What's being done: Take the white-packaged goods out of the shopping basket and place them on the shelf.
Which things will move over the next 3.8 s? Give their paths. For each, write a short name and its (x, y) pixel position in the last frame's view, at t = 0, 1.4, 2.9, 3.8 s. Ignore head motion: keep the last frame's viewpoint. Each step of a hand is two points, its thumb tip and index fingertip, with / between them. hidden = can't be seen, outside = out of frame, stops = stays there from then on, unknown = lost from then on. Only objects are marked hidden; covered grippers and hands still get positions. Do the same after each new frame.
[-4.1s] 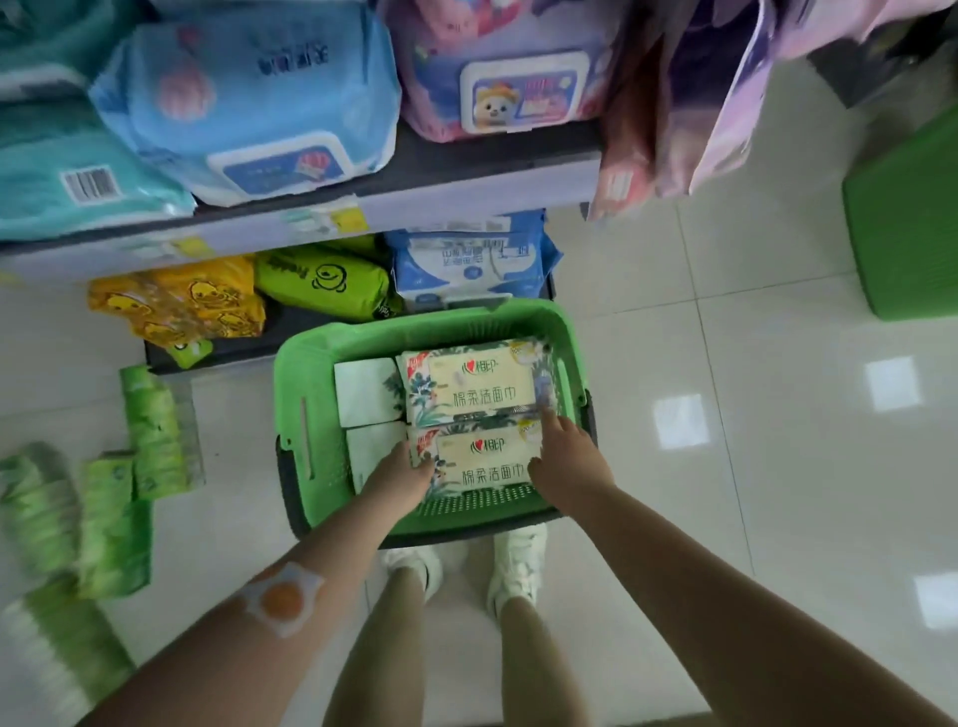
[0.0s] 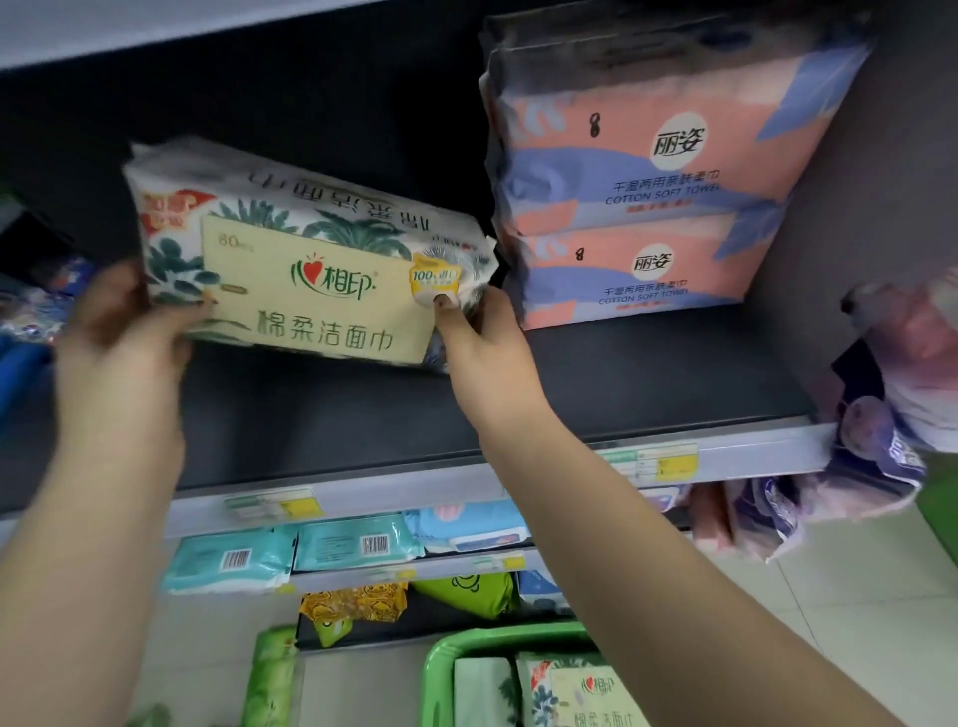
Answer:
white leaf-print face towel pack: (311, 270) (391, 226) hidden hidden
left hand: (204, 303)/(184, 288) (414, 270)/(335, 229) outside/(546, 721) outside/(527, 720)
right hand: (438, 296)/(441, 283) (424, 287)/(458, 222) outside/(677, 724) outside/(653, 717)

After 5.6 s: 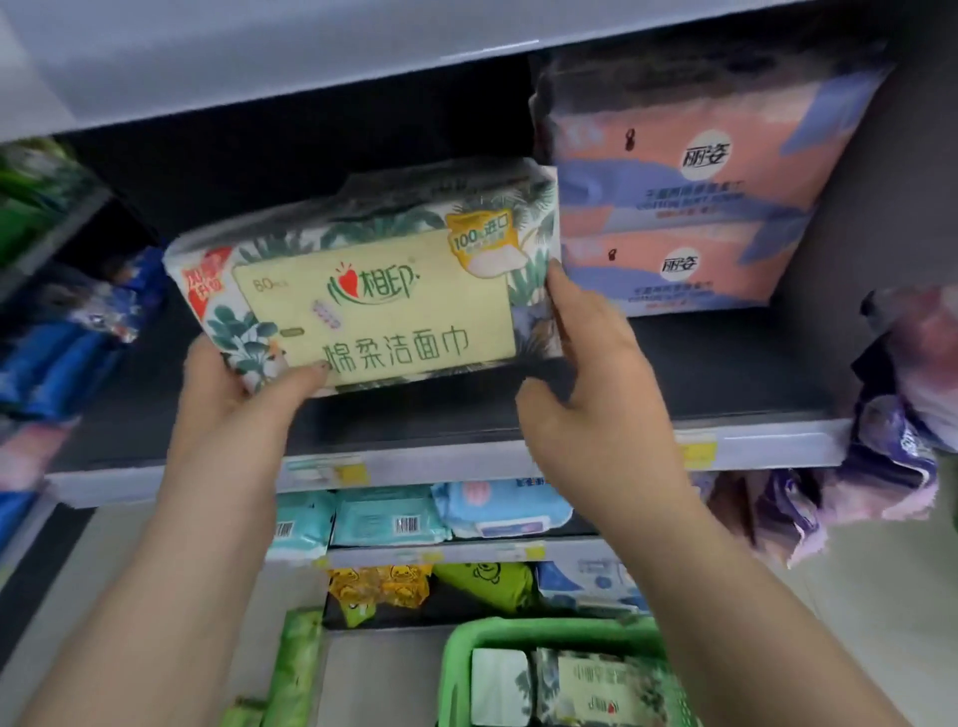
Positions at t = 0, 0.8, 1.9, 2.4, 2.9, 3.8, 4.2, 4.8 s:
white leaf-print face towel pack: (374, 292) (397, 140) (413, 161) stops
white leaf-print face towel pack: (501, 687) (501, 687) (501, 687) (501, 687) (501, 687) (510, 685) (525, 688) (600, 695)
left hand: (326, 364)/(284, 312) (351, 190)/(324, 156) (527, 470)/(459, 341) outside/(514, 715) outside (488, 700)/(490, 716) (500, 701)/(492, 722) (516, 698)/(507, 701)
right hand: (527, 372)/(536, 251) (493, 226)/(492, 142) (557, 416)/(537, 311) outside outside outside outside (686, 701)/(669, 706)

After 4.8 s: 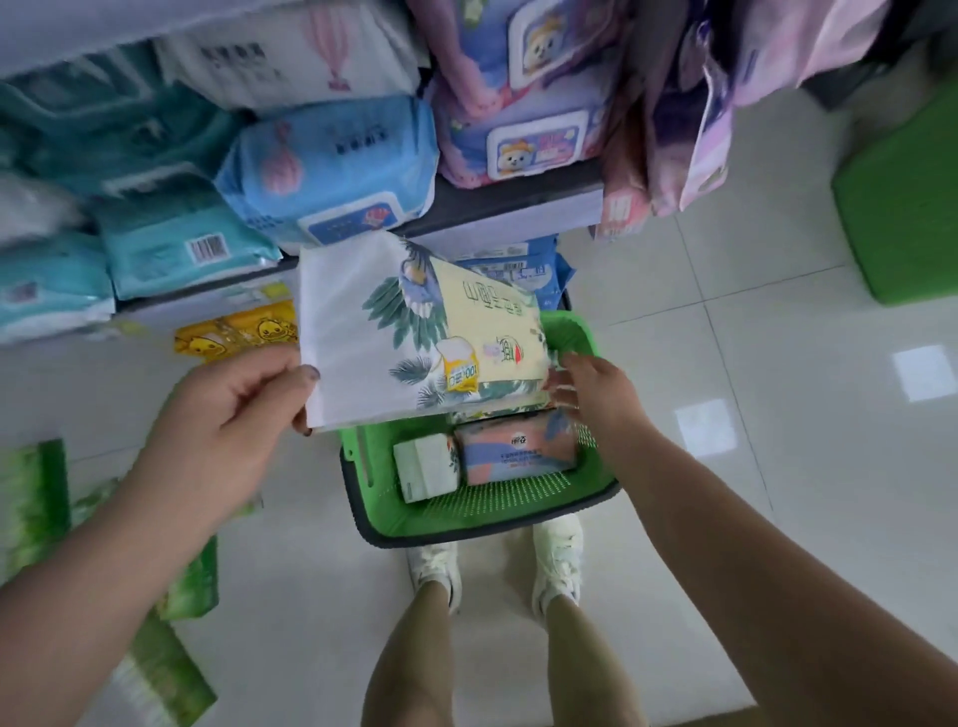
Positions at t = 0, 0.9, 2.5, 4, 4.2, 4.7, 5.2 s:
white leaf-print face towel pack: (427, 333) hidden hidden outside stops

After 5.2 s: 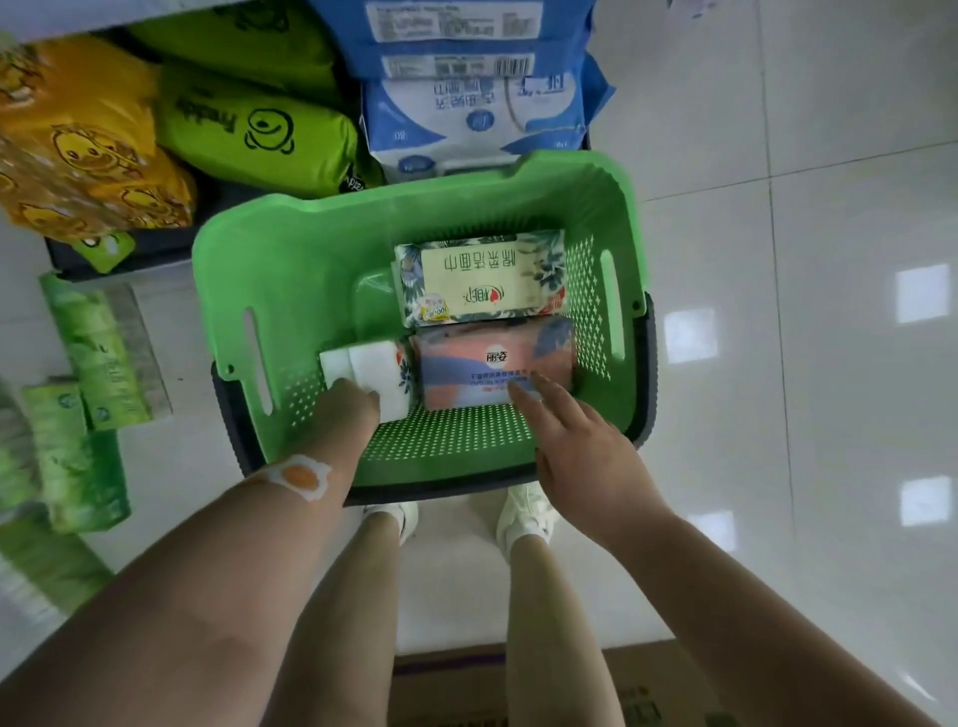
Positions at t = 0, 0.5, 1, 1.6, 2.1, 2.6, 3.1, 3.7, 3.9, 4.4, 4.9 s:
white leaf-print face towel pack: (370, 378) (358, 381) (156, 382) hidden hidden hidden hidden hidden hidden hidden hidden
left hand: (371, 391)/(358, 409) (323, 388)/(319, 391) outside unknown
right hand: (557, 478)/(521, 397) (536, 449)/(496, 379) (583, 473)/(529, 334) unknown

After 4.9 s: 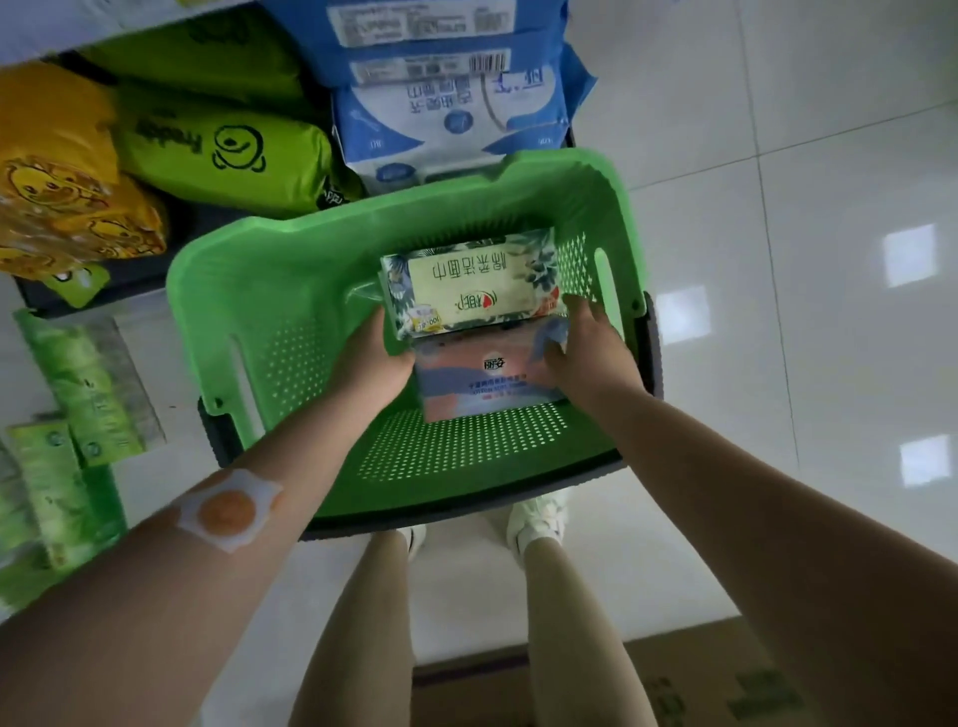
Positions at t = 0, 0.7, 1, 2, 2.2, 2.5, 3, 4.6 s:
left hand: (410, 347)/(386, 297) (436, 308)/(410, 291) (429, 312)/(405, 291) unknown
right hand: (555, 339)/(565, 292) (524, 309)/(540, 278) (536, 314)/(540, 282) unknown

